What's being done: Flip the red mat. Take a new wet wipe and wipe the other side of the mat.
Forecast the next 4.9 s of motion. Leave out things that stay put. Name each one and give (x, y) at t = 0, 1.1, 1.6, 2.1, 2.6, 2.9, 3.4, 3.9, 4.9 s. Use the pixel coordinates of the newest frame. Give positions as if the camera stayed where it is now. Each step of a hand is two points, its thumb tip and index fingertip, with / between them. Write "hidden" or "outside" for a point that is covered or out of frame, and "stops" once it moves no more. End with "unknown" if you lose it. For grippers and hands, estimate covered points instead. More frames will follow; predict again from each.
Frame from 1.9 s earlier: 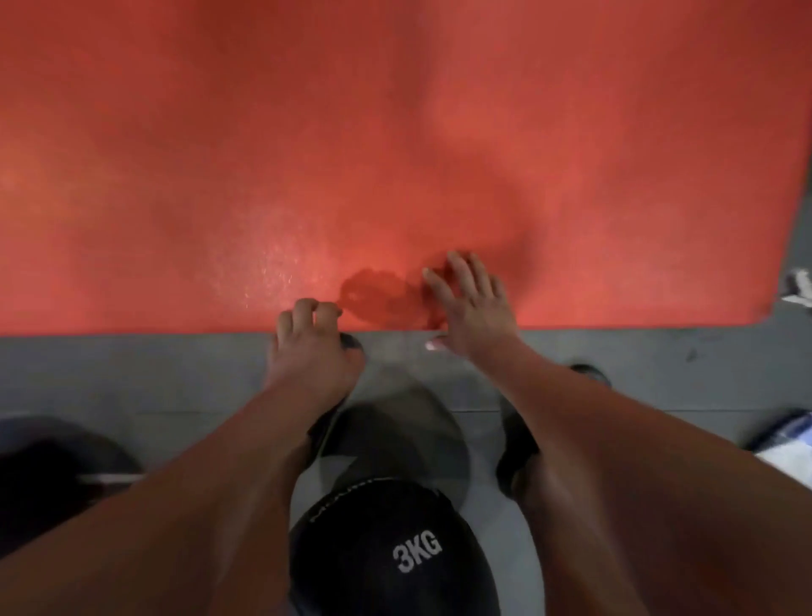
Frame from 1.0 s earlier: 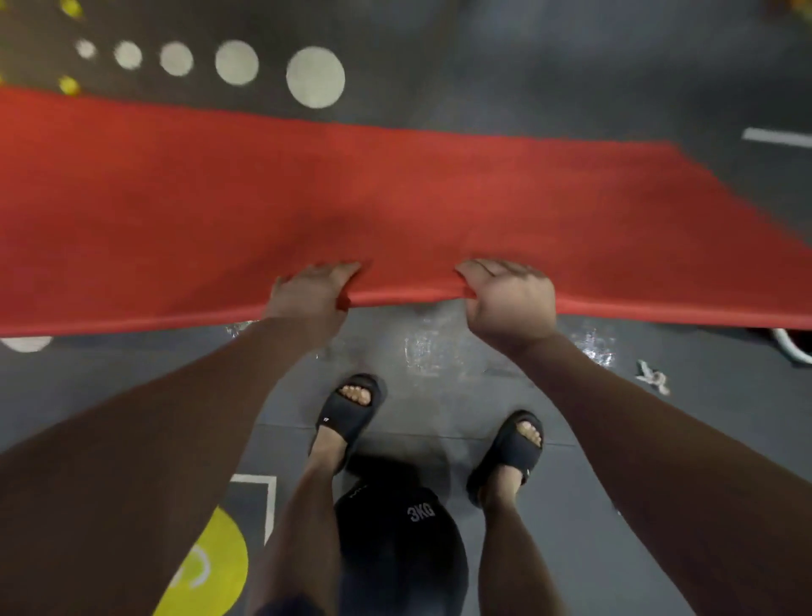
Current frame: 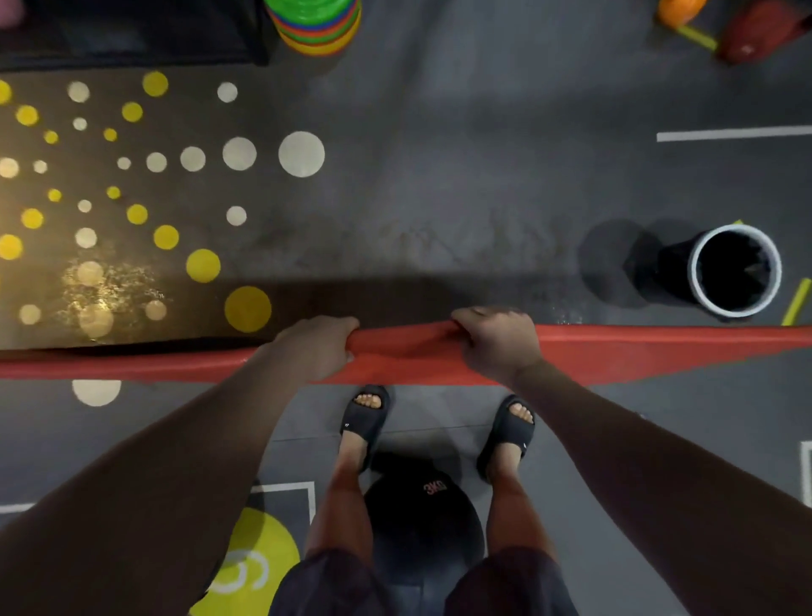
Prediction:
red exercise mat: (387, 356) (439, 270) (480, 270) (429, 276) (392, 286) (384, 283) (378, 299) (385, 309) (512, 303)
left hand: (353, 357)/(353, 341) (490, 340)/(480, 327) (492, 347)/(488, 329) (452, 314)/(456, 298) (384, 364)/(382, 327) (352, 352)/(377, 323) (366, 381)/(381, 348) (347, 390)/(370, 358) (560, 382)/(560, 369)
right hand: (468, 342)/(461, 328) (572, 381)/(571, 368) (575, 366)/(577, 352) (482, 337)/(481, 322) (425, 368)/(410, 338) (423, 354)/(412, 330) (435, 375)/(419, 354) (420, 385)/(406, 366) (598, 415)/(598, 416)

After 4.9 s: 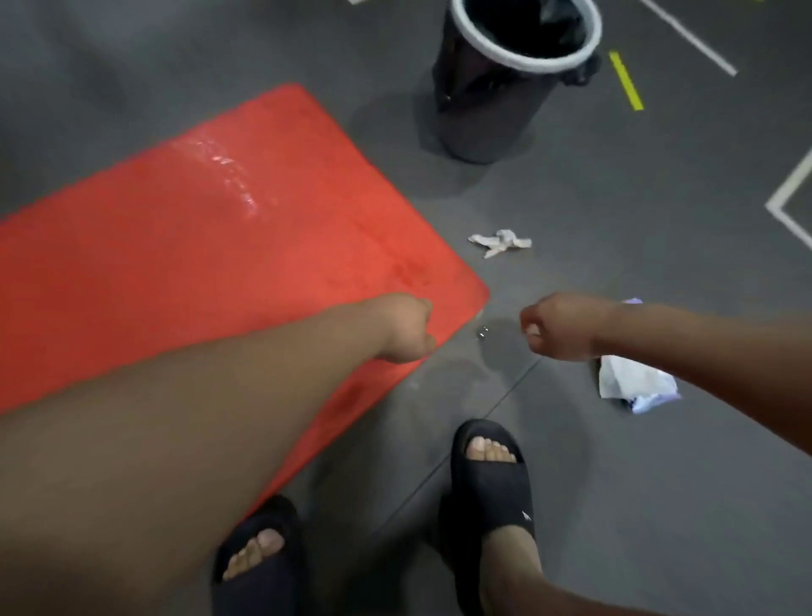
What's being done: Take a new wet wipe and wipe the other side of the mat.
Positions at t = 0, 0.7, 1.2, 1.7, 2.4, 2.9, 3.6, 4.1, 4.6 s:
fresh white wet wipe: (628, 378) (623, 348) (629, 350) (474, 330) (406, 300) (436, 291) (443, 273) (428, 279) (436, 299)
left hand: (430, 334)/(420, 315) (535, 340)/(527, 332) (502, 331)/(503, 329) (451, 312)/(444, 316) (388, 298)/(396, 292) (377, 305)/(377, 308) (369, 345)/(363, 277) stops
right hand: (530, 336)/(533, 338) (604, 379)/(631, 368) (618, 353)/(623, 356) (489, 309)/(478, 299) (423, 302)/(427, 295) (438, 330)/(431, 315) (444, 274)/(445, 273) (423, 287)/(422, 295) (435, 304)/(434, 304)

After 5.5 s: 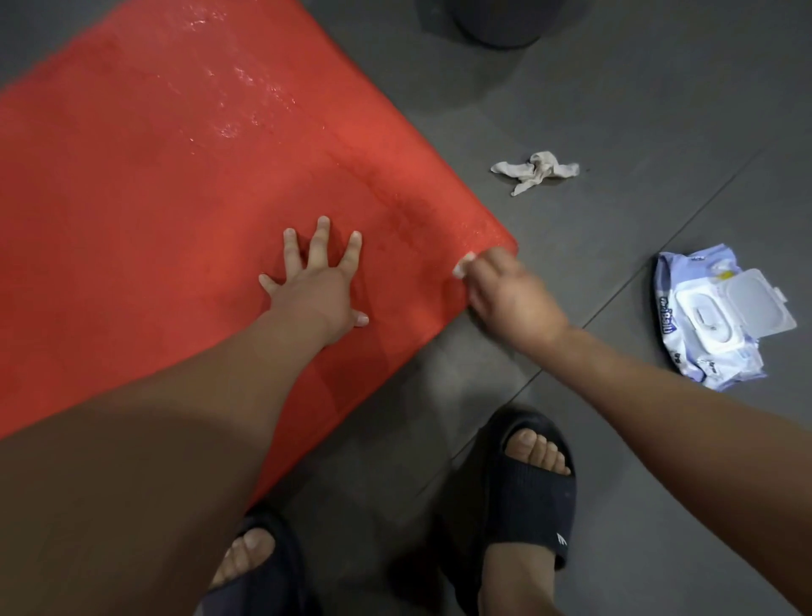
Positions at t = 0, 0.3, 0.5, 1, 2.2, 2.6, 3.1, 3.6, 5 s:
fresh white wet wipe: (464, 265) (418, 306) (458, 281) (454, 227) (394, 246) (379, 240) (382, 222) (433, 170) (427, 196)
left hand: (366, 321)/(357, 232) (367, 320)/(357, 231) (366, 323)/(354, 235) (336, 307)/(300, 214) (336, 303)/(302, 216) (335, 302)/(301, 215) (334, 303)/(301, 215) (335, 302)/(302, 214) (325, 294)/(280, 194)
right hand: (469, 277)/(466, 270) (432, 328)/(421, 316) (464, 282)/(462, 274) (459, 233)/(463, 233) (401, 258)/(397, 252) (386, 248)/(386, 248) (393, 228)/(389, 226) (436, 175)/(449, 180) (439, 207)/(436, 205)

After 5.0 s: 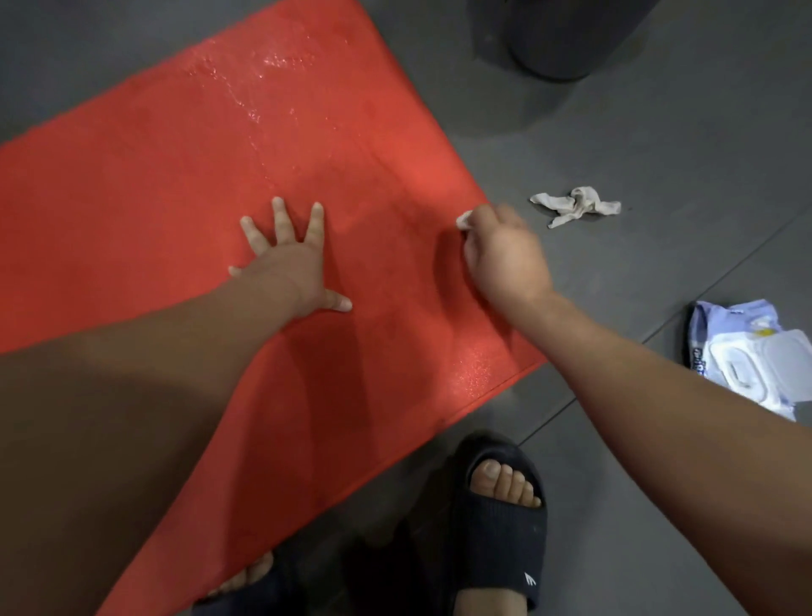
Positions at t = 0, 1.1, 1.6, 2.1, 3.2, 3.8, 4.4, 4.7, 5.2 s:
fresh white wet wipe: (466, 221) (404, 249) (424, 198) (424, 162) (357, 228) (378, 162) (370, 117) (374, 104) (371, 81)
left hand: (351, 310)/(318, 204) (351, 311)/(319, 206) (351, 310)/(318, 205) (351, 310)/(316, 204) (320, 281)/(274, 181) stops
right hand: (477, 234)/(473, 231) (417, 262)/(410, 258) (436, 210)/(432, 207) (431, 172)/(434, 174) (385, 237)/(366, 237) (391, 172)/(385, 168) (382, 127)/(389, 122) (379, 108)/(389, 108) (380, 82)/(388, 84)

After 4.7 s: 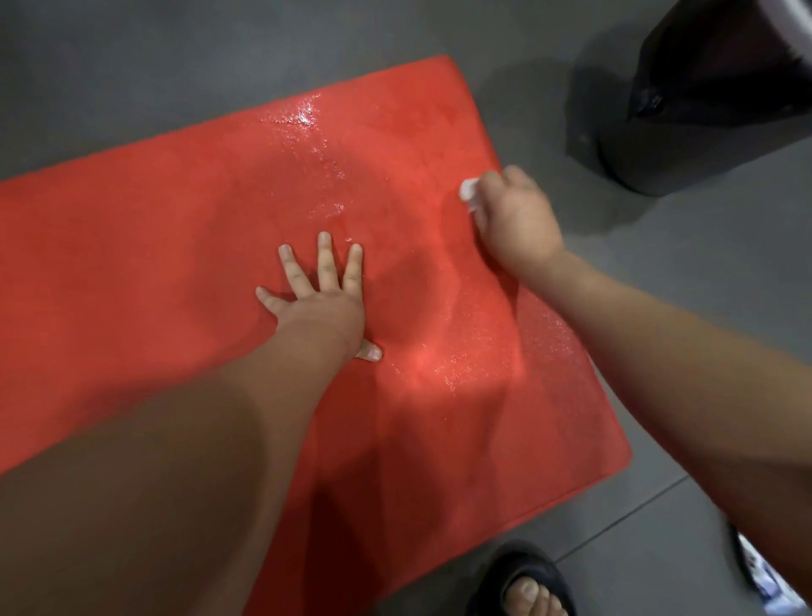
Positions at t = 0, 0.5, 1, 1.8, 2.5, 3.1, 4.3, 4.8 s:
fresh white wet wipe: (471, 192) (471, 168) (458, 161) (488, 198) (488, 214) (445, 122) (426, 63) (413, 92)
left hand: (384, 356)/(353, 246) (385, 356)/(352, 247) (385, 356)/(352, 245) (384, 357)/(355, 245) (355, 333)/(350, 227) (350, 321)/(310, 200) stops
right hand: (476, 198)/(484, 197) (481, 173)/(487, 173) (471, 170)/(471, 167) (499, 200)/(506, 207) (497, 215)/(502, 219) (453, 117)/(461, 125) (440, 67)/(437, 68) (428, 102)/(422, 101)

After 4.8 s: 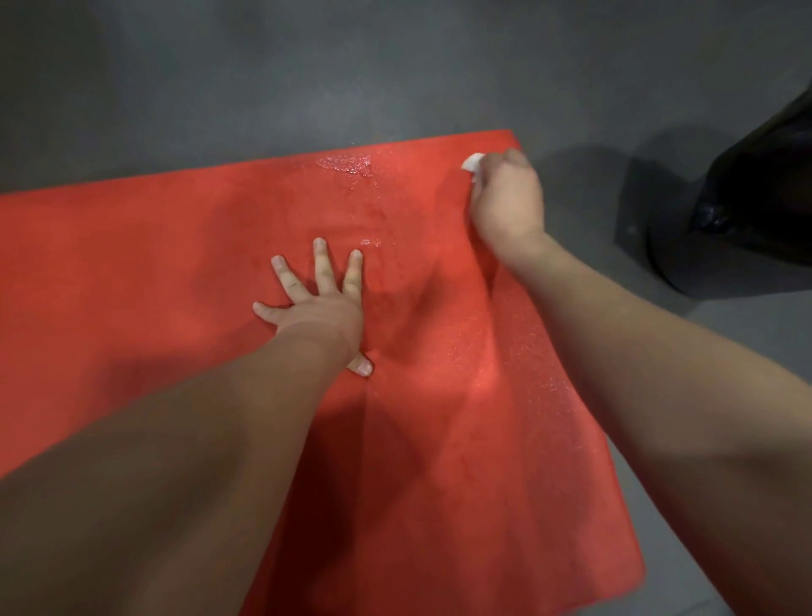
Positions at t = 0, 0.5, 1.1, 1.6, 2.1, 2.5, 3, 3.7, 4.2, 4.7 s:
fresh white wet wipe: (473, 164) (453, 205) (424, 274) (425, 207) (423, 165) (408, 149) (348, 154) (400, 235) (447, 265) (438, 226)
left hand: (373, 377)/(357, 251) (374, 378)/(360, 252) (371, 379)/(359, 253) (370, 378)/(357, 252) (370, 376)/(357, 252) (370, 377)/(357, 251) (371, 375)/(357, 250) (372, 379)/(360, 254) (340, 395)/(301, 282) (315, 401)/(268, 285)
right hand: (487, 177)/(480, 173) (468, 227)/(455, 221) (444, 291)/(423, 283) (437, 212)/(435, 213) (441, 170)/(440, 171) (425, 161)/(417, 156) (363, 172)/(345, 164) (411, 242)/(393, 235) (469, 264)/(469, 254) (450, 228)/(445, 228)

